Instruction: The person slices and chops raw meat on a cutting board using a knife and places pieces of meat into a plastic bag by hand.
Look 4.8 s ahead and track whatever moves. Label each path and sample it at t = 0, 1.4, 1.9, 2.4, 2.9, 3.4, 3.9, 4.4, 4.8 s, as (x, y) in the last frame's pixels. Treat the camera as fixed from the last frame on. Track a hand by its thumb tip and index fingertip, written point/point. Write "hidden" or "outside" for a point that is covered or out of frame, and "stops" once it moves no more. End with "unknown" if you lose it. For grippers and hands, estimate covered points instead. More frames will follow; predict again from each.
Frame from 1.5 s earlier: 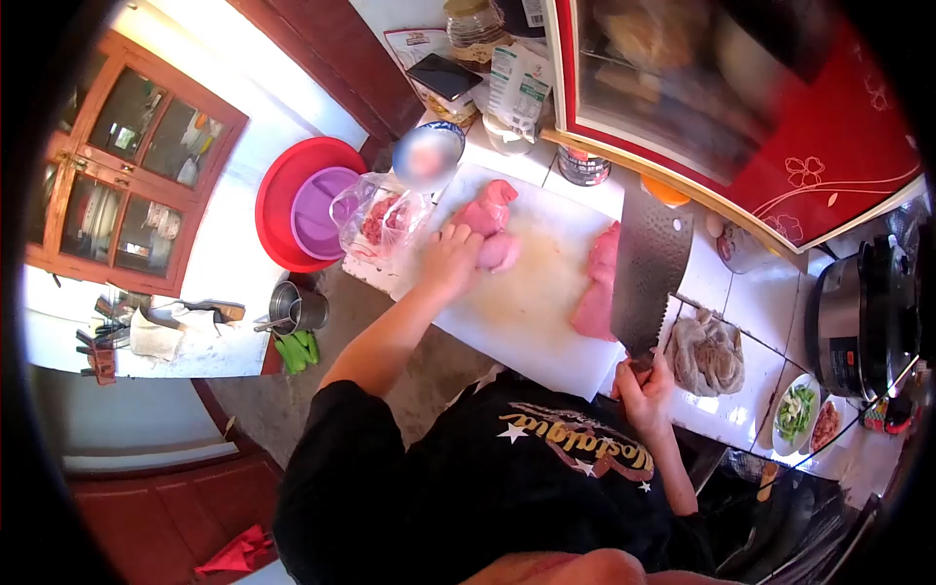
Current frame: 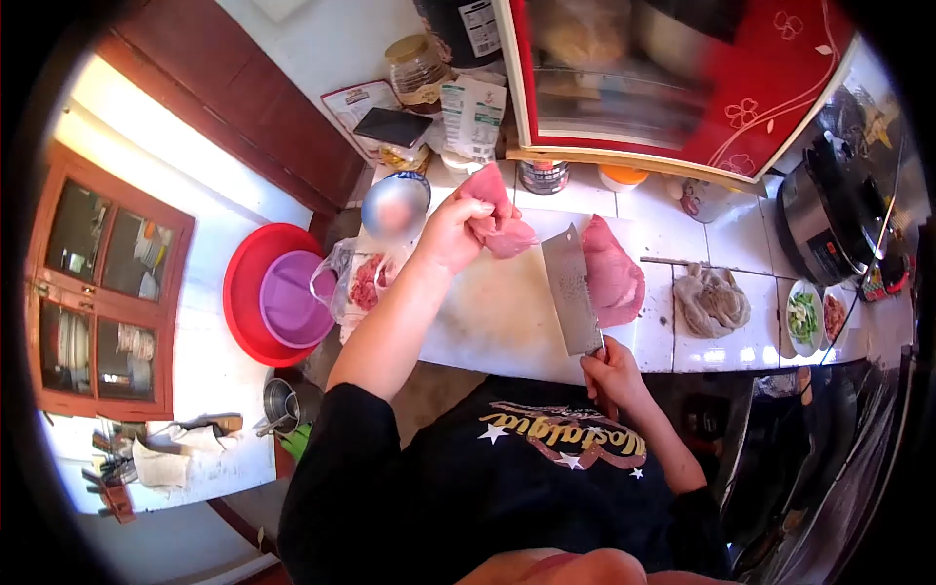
steel cleaver with wooden handle: (572, 292) (578, 288) (526, 270) (493, 227) (522, 256) (518, 251) (489, 224) (533, 275) (489, 215)
long narrow piece of raw meat: (494, 214) (500, 293) (498, 325) stops
left hand: (483, 214)/(497, 196) (502, 355)/(511, 345) (520, 255)/(516, 251) (510, 257)/(510, 247) (506, 255)/(508, 246) (508, 258)/(508, 252) (510, 256)/(508, 244) (507, 259)/(505, 248) (507, 262)/(508, 256)
right hand: (584, 359)/(586, 356) (588, 349)/(590, 339) (564, 337)/(564, 309) (528, 284)/(534, 274) (551, 311)/(561, 301) (551, 307)/(557, 299) (520, 269)/(529, 260) (566, 334)/(574, 325) (518, 259)/(527, 250)

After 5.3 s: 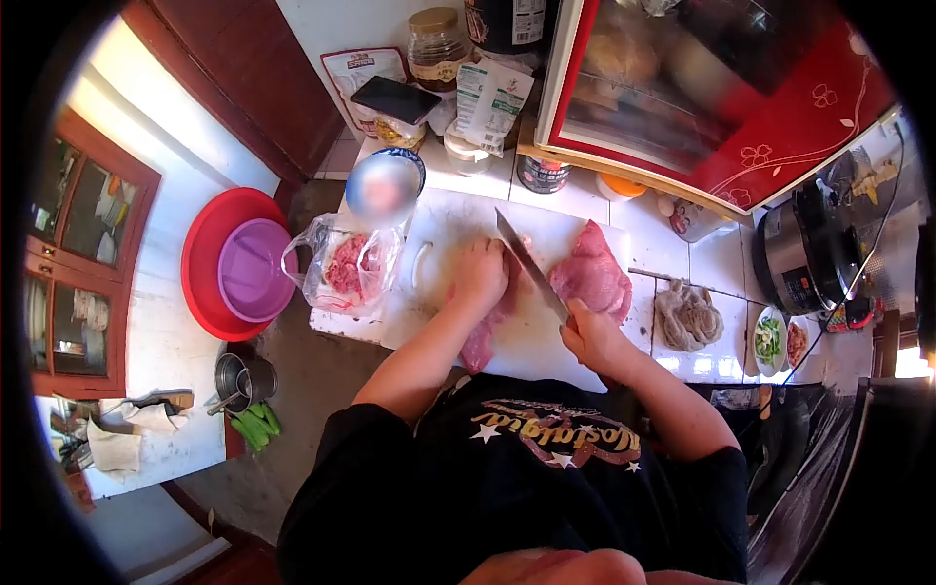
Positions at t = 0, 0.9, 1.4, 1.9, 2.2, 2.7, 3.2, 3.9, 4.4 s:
steel cleaver with wooden handle: (534, 269) (535, 283) (514, 236) (520, 256) (541, 283) (506, 222) (536, 274) (504, 231) (493, 224)
right hand: (564, 330)/(574, 323) (573, 343)/(579, 332) (547, 288)/(551, 282) (553, 310)/(562, 308) (577, 340)/(585, 332) (535, 276)/(541, 272) (576, 337)/(581, 329) (538, 287)/(545, 285) (522, 285)/(527, 280)

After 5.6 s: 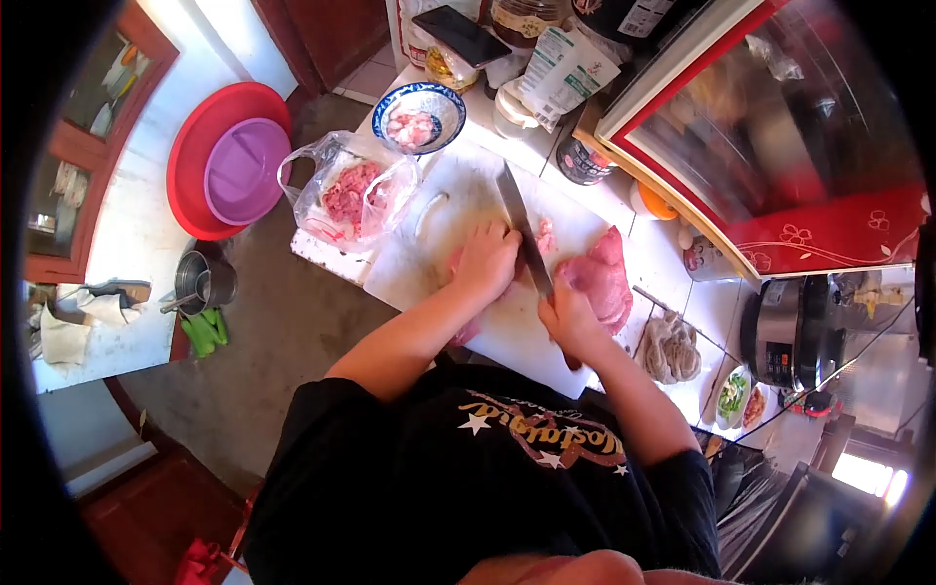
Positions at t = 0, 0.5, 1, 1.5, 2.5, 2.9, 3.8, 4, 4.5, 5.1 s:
steel cleaver with wooden handle: (525, 234) (542, 280) (541, 267) (542, 243) (521, 238) (539, 279) (501, 196) (531, 268) (504, 212) (505, 212)
long narrow piece of raw meat: (483, 304) (496, 294) (498, 289) (499, 288) (491, 300) (498, 291) (488, 300) (497, 291) stops
left hand: (513, 251)/(512, 244) (506, 251)/(508, 241) (510, 252)/(506, 243) (509, 253)/(507, 248) (512, 258)/(510, 246) (508, 257)/(505, 249) (510, 266)/(509, 254) (505, 262)/(502, 250) (508, 264)/(503, 251) (504, 270)/(502, 254)
right hand: (544, 301)/(552, 295) (563, 349)/(571, 340) (570, 337)/(576, 330) (567, 311)/(572, 307) (545, 304)/(553, 296) (570, 343)/(577, 332) (522, 266)/(531, 263) (566, 337)/(568, 322) (534, 279)/(537, 272) (533, 275)/(542, 272)

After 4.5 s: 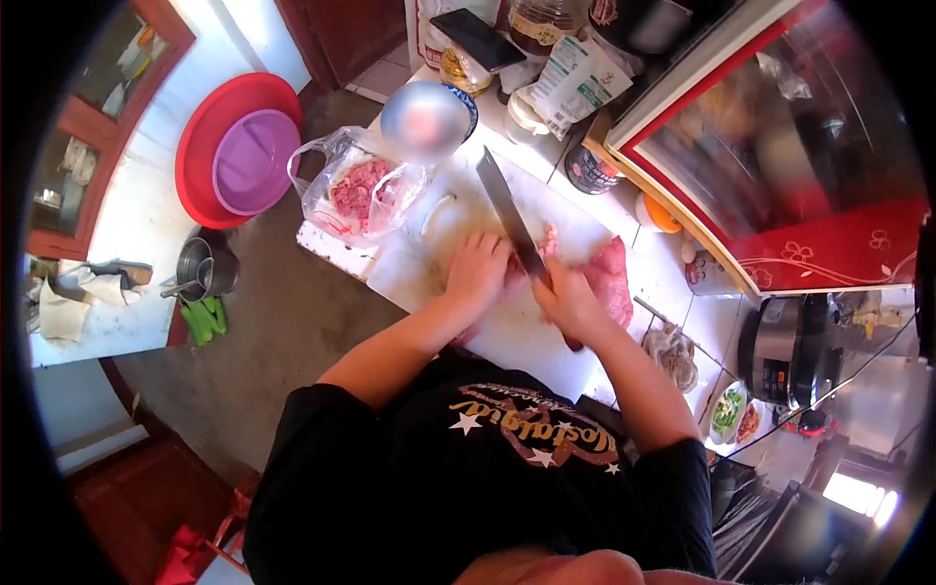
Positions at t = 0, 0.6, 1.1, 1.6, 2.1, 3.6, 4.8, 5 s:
steel cleaver with wooden handle: (510, 216) (512, 216) (490, 211) (512, 258) (534, 287) (476, 217) (547, 207) (559, 228)
left hand: (512, 268)/(508, 255) (508, 273)/(506, 258) (504, 274)/(506, 259) (508, 274)/(504, 261) (503, 271)/(499, 258) (501, 285)/(498, 267) (503, 257)/(505, 243) (516, 234)/(513, 217)
right hand: (536, 284)/(540, 277) (536, 280)/(545, 278) (527, 286)/(535, 278) (548, 323)/(552, 306) (568, 351)/(572, 336) (521, 284)/(525, 274) (575, 272)/(577, 261) (567, 301)/(575, 299)

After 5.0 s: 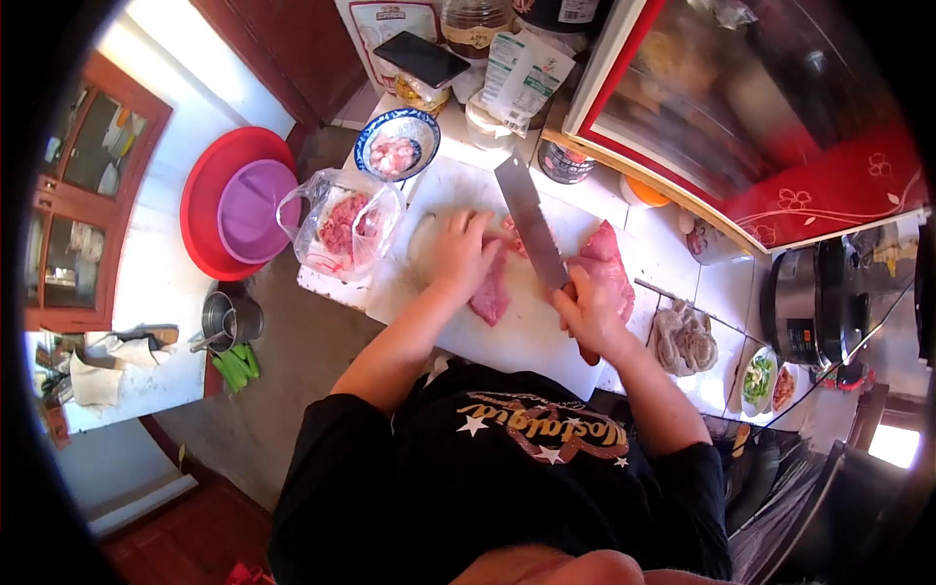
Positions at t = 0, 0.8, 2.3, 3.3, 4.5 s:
steel cleaver with wooden handle: (532, 227) (481, 194) (514, 269) (477, 213) (494, 213)
left hand: (494, 240)/(488, 224) (491, 254)/(489, 242) (485, 246)/(481, 238) (482, 251)/(480, 239) (488, 258)/(481, 245)
right hand: (554, 299)/(562, 295) (506, 262)/(514, 248) (545, 333)/(550, 318) (507, 267)/(514, 261) (525, 272)/(532, 267)

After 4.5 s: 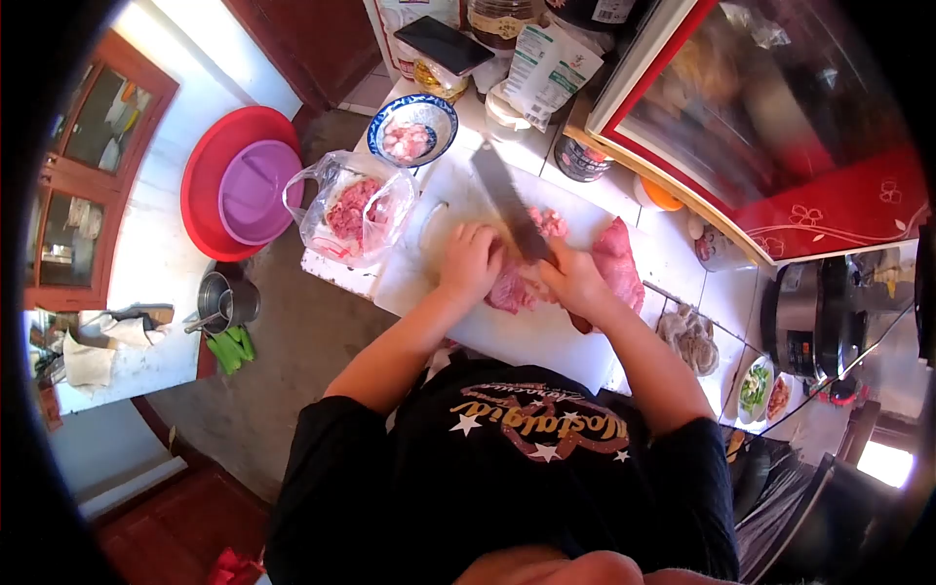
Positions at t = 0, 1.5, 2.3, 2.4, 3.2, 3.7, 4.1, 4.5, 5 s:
steel cleaver with wooden handle: (512, 206) (534, 210) (521, 265) (520, 261) (513, 246) (534, 279) (506, 236) (474, 211) (502, 243)
long narrow piece of raw meat: (506, 285) (482, 287) (497, 258) (497, 258) (504, 262) (503, 260) (508, 262) (499, 268) (504, 269)
left hand: (502, 252)/(495, 238) (480, 303)/(498, 291) (501, 252)/(498, 232) (500, 250)/(498, 231) (506, 252)/(500, 237) (499, 257)/(495, 239) stops
right hand: (540, 268)/(546, 263) (579, 263)/(576, 260) (560, 340)/(566, 323) (556, 331)/(563, 312) (551, 311)/(556, 297) (575, 354)/(576, 323) (558, 309)/(556, 281) (520, 272)/(519, 255) (544, 309)/(546, 298)

